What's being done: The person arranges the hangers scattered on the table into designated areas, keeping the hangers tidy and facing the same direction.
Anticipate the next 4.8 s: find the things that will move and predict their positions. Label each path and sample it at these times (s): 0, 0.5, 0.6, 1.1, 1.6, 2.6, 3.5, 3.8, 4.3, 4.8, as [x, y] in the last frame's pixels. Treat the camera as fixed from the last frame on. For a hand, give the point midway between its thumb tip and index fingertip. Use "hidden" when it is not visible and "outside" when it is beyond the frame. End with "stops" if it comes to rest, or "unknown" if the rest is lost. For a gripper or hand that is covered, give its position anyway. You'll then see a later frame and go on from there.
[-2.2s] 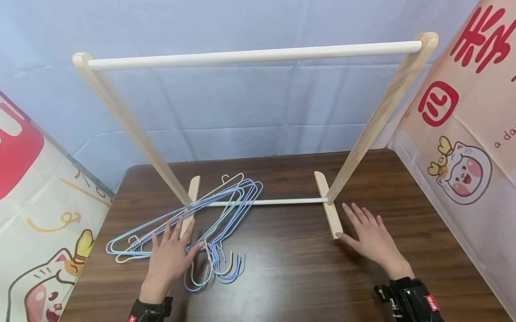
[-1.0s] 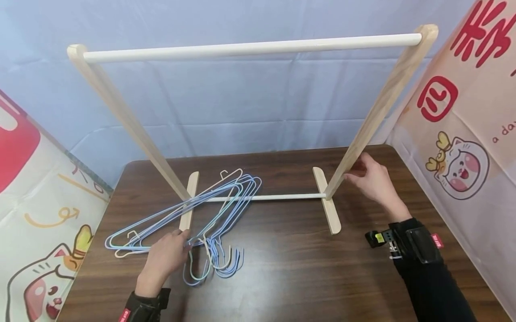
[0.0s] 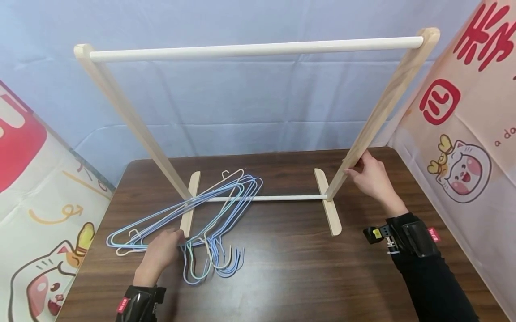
left hand: [184, 246] [184, 244] [184, 244] [185, 244] [184, 244] [189, 243] [194, 244] [194, 243] [193, 238] [193, 228]

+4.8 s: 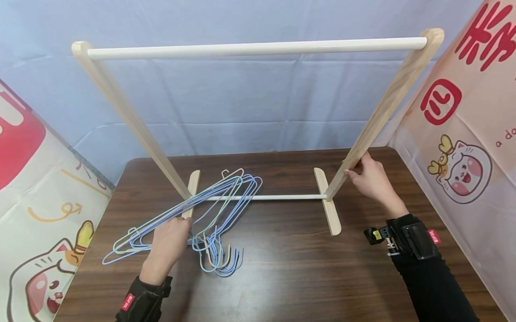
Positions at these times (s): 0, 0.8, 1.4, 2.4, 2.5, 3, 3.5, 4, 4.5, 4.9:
light blue wire hanger: [182, 220] [178, 221] [179, 220] [204, 204] [209, 201] [235, 181] [264, 162] [287, 147] [293, 135] [291, 135]
left hand: [193, 228] [183, 227] [187, 223] [208, 201] [212, 198] [239, 177] [266, 158] [291, 131] [298, 110] [296, 107]

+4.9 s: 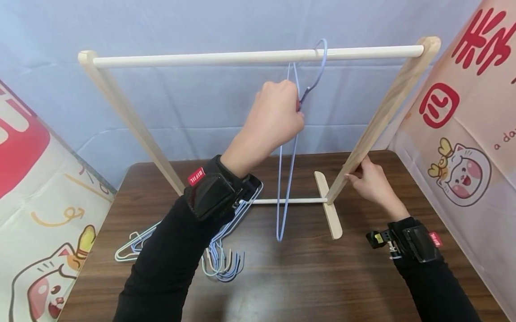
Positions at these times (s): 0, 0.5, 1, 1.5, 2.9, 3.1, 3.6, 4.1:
light blue wire hanger: [290, 140] [288, 145] [287, 150] [288, 153] [293, 155] stops
left hand: [295, 113] [296, 119] [295, 120] [296, 120] [252, 138] [244, 146] [226, 177] [207, 209]

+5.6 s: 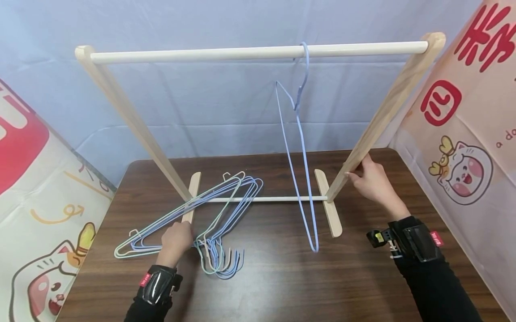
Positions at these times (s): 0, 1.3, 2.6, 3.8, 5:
left hand: [195, 236] [196, 234] [205, 232] [202, 221] [192, 216]

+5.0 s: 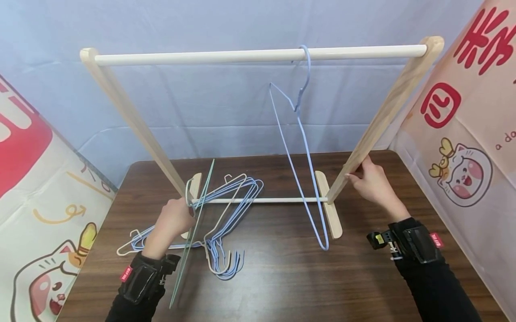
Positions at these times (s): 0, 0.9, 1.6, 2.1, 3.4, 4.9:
mint green wire hanger: [193, 225] [195, 214] [209, 199] [223, 186] [251, 162] [272, 143]
left hand: [193, 216] [195, 207] [210, 194] [227, 181] [263, 155] [289, 119]

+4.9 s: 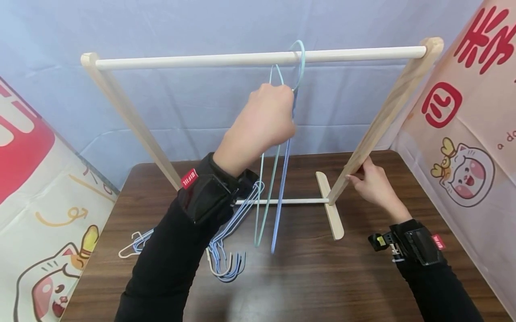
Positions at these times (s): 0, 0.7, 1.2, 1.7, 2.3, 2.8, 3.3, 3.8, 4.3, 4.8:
mint green wire hanger: [272, 146] [279, 145] [281, 146] [282, 150] [286, 154] [282, 157] stops
left hand: [290, 121] [293, 122] [293, 124] [293, 128] [292, 130] [278, 133] [250, 147] [234, 167] [227, 187] [215, 204]

